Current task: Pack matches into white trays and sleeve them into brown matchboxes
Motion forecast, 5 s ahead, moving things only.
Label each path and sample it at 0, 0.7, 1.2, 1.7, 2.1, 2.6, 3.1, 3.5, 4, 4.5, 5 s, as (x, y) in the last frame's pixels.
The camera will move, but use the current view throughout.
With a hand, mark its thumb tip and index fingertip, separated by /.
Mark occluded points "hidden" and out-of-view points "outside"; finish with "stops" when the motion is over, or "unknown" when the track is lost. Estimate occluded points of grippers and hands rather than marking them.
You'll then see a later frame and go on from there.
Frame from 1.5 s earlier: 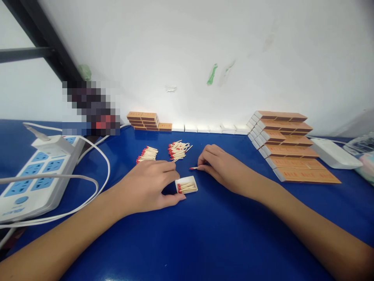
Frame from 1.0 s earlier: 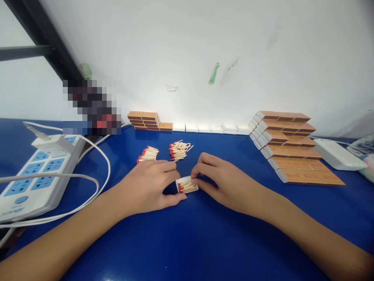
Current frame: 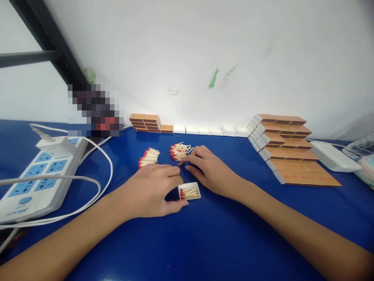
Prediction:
white matchbox tray: (189, 191) (188, 185) (189, 187) (186, 182) (188, 188) (187, 186) (186, 185) (186, 185) (187, 186) stops
few red-tipped matches: (182, 163) (191, 169) (186, 163) (190, 168) (189, 173) (188, 171) (189, 171) (186, 182) hidden hidden hidden
left hand: (185, 198)/(178, 190) (184, 192)/(175, 186) (184, 194)/(176, 186) (182, 188)/(174, 181) (183, 195)/(178, 186) (183, 194)/(177, 185) (182, 193)/(174, 186) (182, 192)/(172, 187) (183, 193)/(173, 188) stops
right hand: (189, 166)/(182, 165) (196, 167)/(198, 170) (192, 167)/(192, 167) (195, 163)/(196, 166) (196, 169)/(196, 173) (194, 169)/(195, 173) (195, 168)/(195, 171) (193, 178)/(192, 181) (193, 183)/(191, 186) (193, 184)/(192, 187) (191, 186)/(192, 190)

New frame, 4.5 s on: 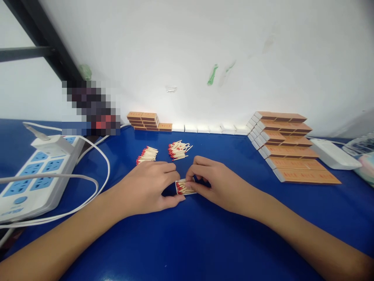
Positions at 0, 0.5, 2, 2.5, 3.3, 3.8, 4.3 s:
white matchbox tray: (186, 187) (186, 187) (186, 187) (186, 188) (185, 185) (182, 180) (182, 183)
few red-tipped matches: hidden hidden (179, 159) (181, 161) (183, 168) (180, 179) hidden
left hand: (182, 193)/(174, 187) (182, 193)/(174, 187) (181, 194)/(175, 186) (181, 194)/(175, 186) (180, 193)/(175, 184) (177, 186)/(167, 182) (177, 189)/(171, 182)
right hand: (191, 182)/(190, 185) (190, 185)/(191, 189) (190, 163)/(184, 159) (191, 162)/(186, 162) (187, 165)/(190, 169) (186, 176)/(186, 181) (169, 158)/(167, 139)

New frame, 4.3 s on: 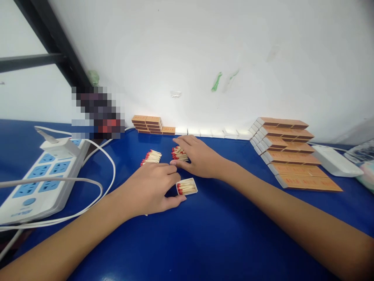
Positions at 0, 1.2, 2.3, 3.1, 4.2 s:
white matchbox tray: (186, 187) (196, 196) stops
loose pile of red-tipped matches: (179, 154) (204, 168) stops
few red-tipped matches: hidden (208, 186) (205, 181) (205, 185) (200, 193)
left hand: (181, 194)/(175, 186) (189, 202)/(186, 194) (192, 205)/(184, 191) (190, 205)/(181, 195) (194, 206)/(184, 196)
right hand: (173, 162)/(171, 143) (217, 183)/(217, 188) (213, 181)/(216, 184) (213, 181)/(213, 183) (212, 188)/(209, 190)

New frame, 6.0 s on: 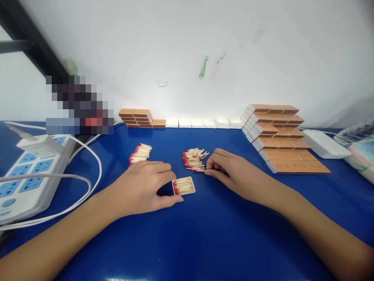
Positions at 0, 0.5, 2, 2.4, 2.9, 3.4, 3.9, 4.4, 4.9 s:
few red-tipped matches: (200, 171) (199, 173) (191, 173) (191, 172) (191, 172) hidden hidden hidden hidden
few red-tipped matches: hidden hidden hidden hidden hidden hidden (197, 169) (196, 169) (188, 177)
right hand: (209, 169)/(212, 173) (208, 173)/(211, 176) (199, 171)/(202, 175) (198, 171)/(195, 171) (197, 171)/(200, 174) (203, 169)/(201, 169) (205, 168)/(206, 170) (205, 168)/(204, 170) (199, 173)/(200, 177)

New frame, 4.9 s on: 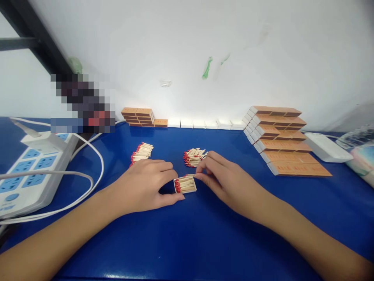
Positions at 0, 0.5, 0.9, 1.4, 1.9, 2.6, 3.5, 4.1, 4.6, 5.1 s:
few red-tipped matches: hidden hidden hidden (196, 168) (195, 170) (187, 178) (185, 183) hidden hidden hidden
right hand: (199, 173)/(200, 177) (198, 180)/(195, 181) (207, 165)/(203, 165) (204, 167)/(202, 169) (204, 168)/(203, 171) (196, 178)/(196, 181) (194, 183)/(194, 188) (205, 166)/(206, 170) (202, 166)/(199, 168) (201, 166)/(199, 168)

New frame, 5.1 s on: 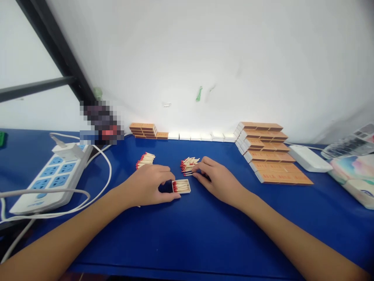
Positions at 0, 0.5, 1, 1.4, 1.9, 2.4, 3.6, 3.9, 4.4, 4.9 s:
few red-tipped matches: (188, 174) (192, 174) (182, 185) hidden hidden hidden hidden hidden hidden hidden
few red-tipped matches: hidden hidden hidden hidden (192, 172) (183, 184) (182, 186) hidden hidden hidden
few red-tipped matches: hidden hidden hidden hidden hidden hidden hidden (189, 171) (183, 182) hidden
right hand: (196, 173)/(195, 175) (199, 173)/(201, 176) (189, 185)/(189, 187) (198, 171)/(196, 172) (198, 170)/(199, 173) (190, 183)/(190, 185) (188, 186)/(190, 190) (192, 176)/(194, 178) (190, 179)/(192, 182) (192, 155)/(192, 157)

